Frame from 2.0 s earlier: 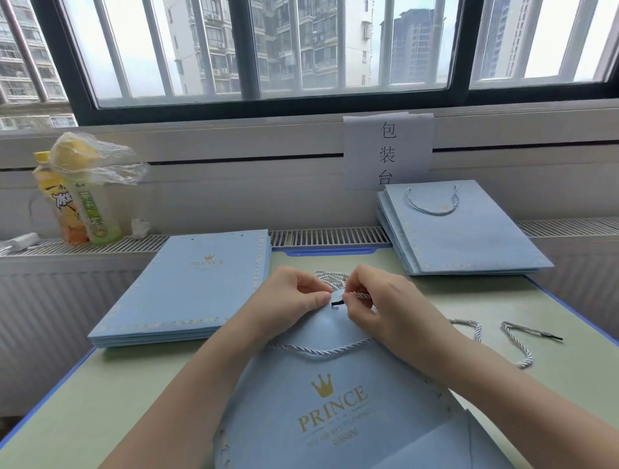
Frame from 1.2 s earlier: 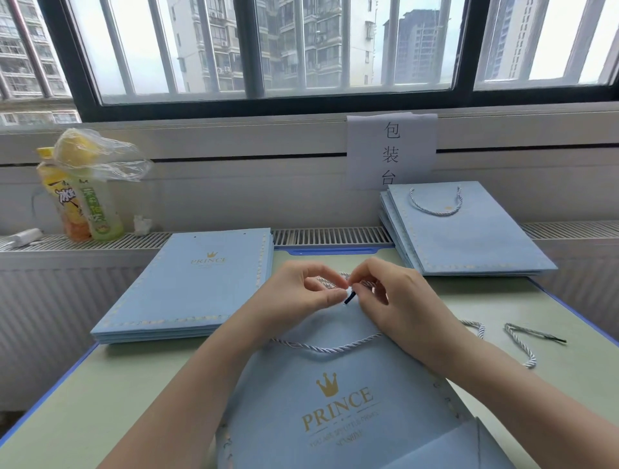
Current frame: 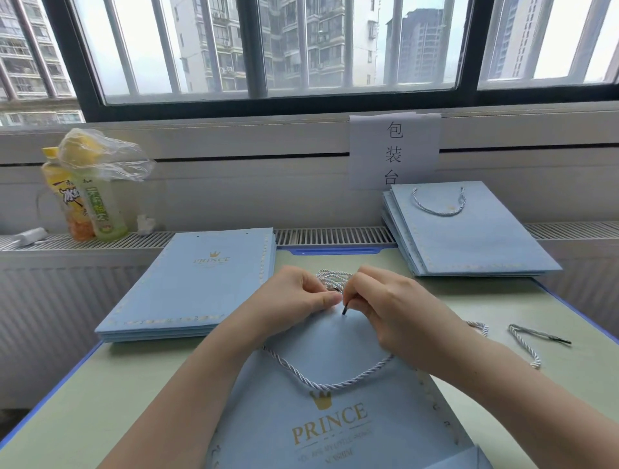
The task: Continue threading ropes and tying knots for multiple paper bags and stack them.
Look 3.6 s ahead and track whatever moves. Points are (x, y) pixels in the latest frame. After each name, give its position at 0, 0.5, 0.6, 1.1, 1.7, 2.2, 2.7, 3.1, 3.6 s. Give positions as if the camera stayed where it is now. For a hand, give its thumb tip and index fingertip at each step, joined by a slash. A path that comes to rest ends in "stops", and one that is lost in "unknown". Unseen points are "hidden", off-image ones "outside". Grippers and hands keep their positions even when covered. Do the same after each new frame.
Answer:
light blue PRINCE paper bag: (339, 411) (333, 411) (333, 412) (331, 411) (334, 412) (347, 407) (364, 377) (380, 369) (363, 339)
silver twisted rope: (339, 386) (338, 393) (338, 391) (338, 406) (336, 416) (343, 413) (377, 333) (399, 347) (391, 321)
left hand: (341, 294)/(326, 314) (346, 297)/(334, 314) (346, 293)/(331, 312) (341, 295)/(334, 313) (337, 298)/(332, 308) (334, 293)/(330, 297) (391, 316)/(381, 307) (407, 350)/(397, 358) (312, 269)/(315, 275)
right hand: (352, 301)/(349, 305) (343, 305)/(344, 307) (342, 307)/(342, 308) (333, 309)/(341, 284) (331, 307)/(332, 292) (350, 292)/(339, 291) (403, 253)/(391, 252) (438, 246)/(424, 242) (454, 222)/(456, 211)

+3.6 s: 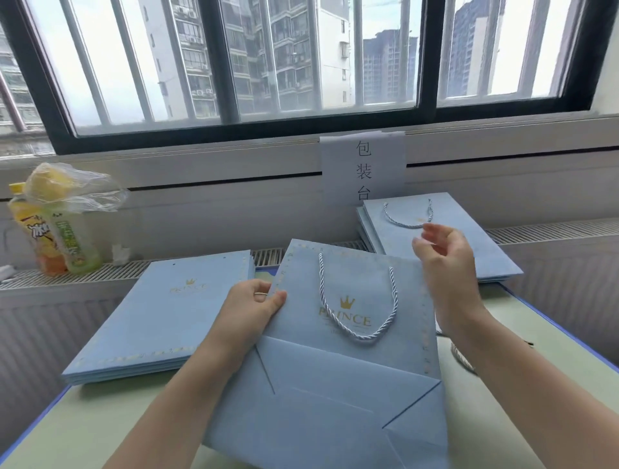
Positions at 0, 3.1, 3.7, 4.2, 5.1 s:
light blue PRINCE paper bag: (339, 358) (318, 288) (301, 248) (410, 202) (434, 233)
left hand: (285, 291)/(288, 297) (221, 247)/(269, 256) (267, 268)/(276, 259) (311, 306)/(327, 313) (320, 323)/(327, 316)
right hand: (416, 237)/(418, 226) (377, 249)/(368, 252) (330, 307)/(315, 295) (427, 249)/(424, 256) (413, 300)/(430, 292)

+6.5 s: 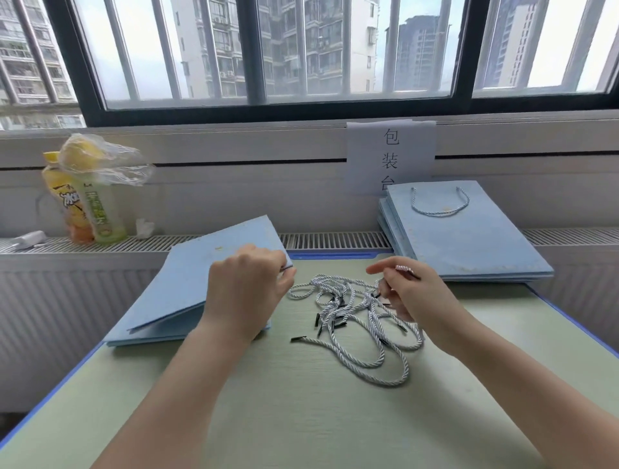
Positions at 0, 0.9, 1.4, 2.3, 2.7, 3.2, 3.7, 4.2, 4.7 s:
light blue PRINCE paper bag: (208, 271) (223, 278) (217, 272) (361, 295) (370, 349) (396, 418) (396, 423) (396, 424) (401, 427)
silver twisted rope: (411, 324) (397, 358) (394, 349) (451, 242) (444, 310) (454, 353) (350, 294) (398, 297) (480, 357)
left hand: (285, 271)/(275, 278) (299, 299)/(285, 282) (295, 285)/(276, 293) (279, 250)/(257, 235) (285, 260)/(279, 243) (327, 274)/(319, 311) (339, 290)/(348, 291) (332, 302)/(321, 311) (343, 301)/(345, 312)
right hand: (385, 270)/(367, 275) (356, 294)/(341, 298) (367, 264)/(360, 299) (419, 242)/(430, 261) (432, 257)/(414, 260) (378, 297)/(369, 306) (346, 287)/(347, 286) (340, 304)/(353, 322) (364, 282)/(381, 301)

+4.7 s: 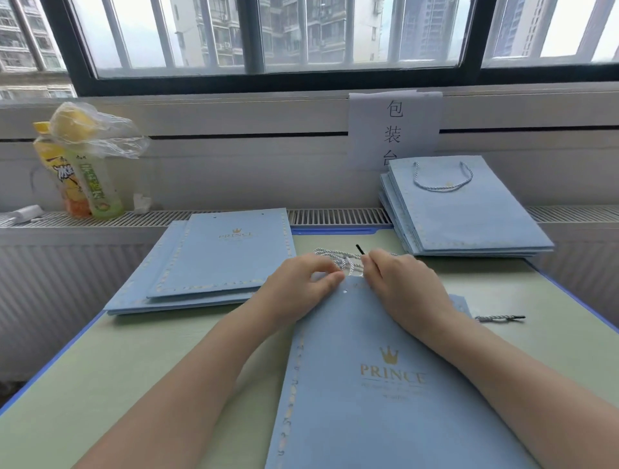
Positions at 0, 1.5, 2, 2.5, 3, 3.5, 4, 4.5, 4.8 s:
light blue PRINCE paper bag: (397, 392) (390, 387) (389, 382) (387, 379) (388, 381) (384, 384) stops
silver twisted rope: (479, 319) (460, 319) (476, 330) (365, 270) (367, 277) (355, 281) (351, 286) stops
left hand: (342, 273)/(344, 284) (333, 261)/(335, 275) (333, 256)/(335, 267) (329, 244)/(326, 262) (332, 243)/(326, 262) (328, 245)/(306, 271) (334, 244)/(320, 284) (336, 248)/(338, 281) (336, 251)/(341, 282)
right hand: (364, 254)/(380, 273) (332, 277)/(333, 280) (337, 283)/(339, 284) (345, 263)/(346, 267) (333, 266)/(343, 273) (315, 284)/(323, 268) (315, 287)/(329, 270) (322, 283)/(333, 284) (317, 291)/(323, 286)

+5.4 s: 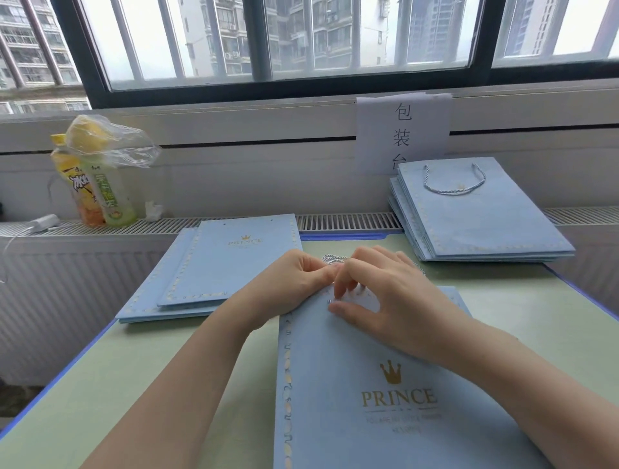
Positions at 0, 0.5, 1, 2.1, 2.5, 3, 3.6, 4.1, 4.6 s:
light blue PRINCE paper bag: (399, 396) (377, 378) (363, 377) (370, 377) (364, 381) (359, 389) (353, 394) (355, 392) (349, 392)
silver twisted rope: (353, 292) (334, 281) (352, 265) (367, 334) (368, 353) (359, 368) (348, 375) (352, 379) (343, 379)
left hand: (348, 264)/(342, 300) (302, 236)/(276, 267) (271, 242)/(262, 251) (337, 279)/(338, 267) (334, 263)/(331, 263) (345, 280)/(334, 293) (349, 290)/(338, 296) (358, 273)/(344, 288) (343, 290)/(331, 291)
right hand: (327, 303)/(335, 295) (345, 272)/(347, 271) (401, 225)/(386, 234) (382, 249)/(379, 273) (355, 285)/(380, 278) (361, 279)/(352, 277) (355, 287)/(337, 286) (344, 285)/(345, 292) (349, 286)/(349, 287)

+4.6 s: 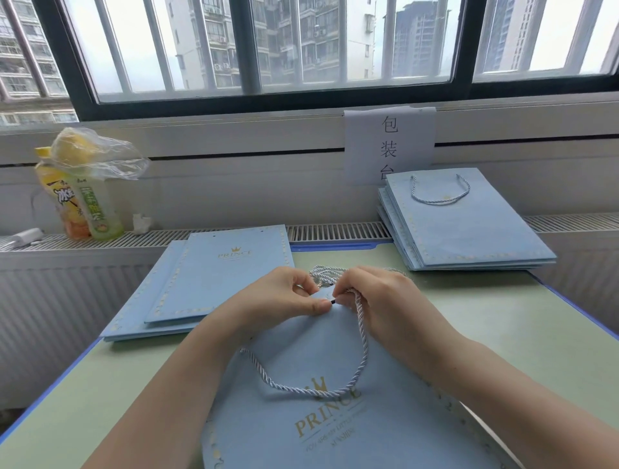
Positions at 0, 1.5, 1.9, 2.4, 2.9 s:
light blue PRINCE paper bag: (340, 406) (348, 412) (350, 412) (350, 418) (370, 390)
silver twisted rope: (334, 394) (333, 406) (335, 403) (336, 411) (348, 342)
left hand: (333, 302)/(322, 303) (338, 307)/(334, 302) (336, 305)/(341, 287) (336, 316)/(340, 295) (318, 262)/(315, 263)
right hand: (339, 298)/(339, 299) (330, 302)/(330, 296) (332, 299)/(332, 296) (324, 312)/(324, 305) (372, 258)/(367, 260)

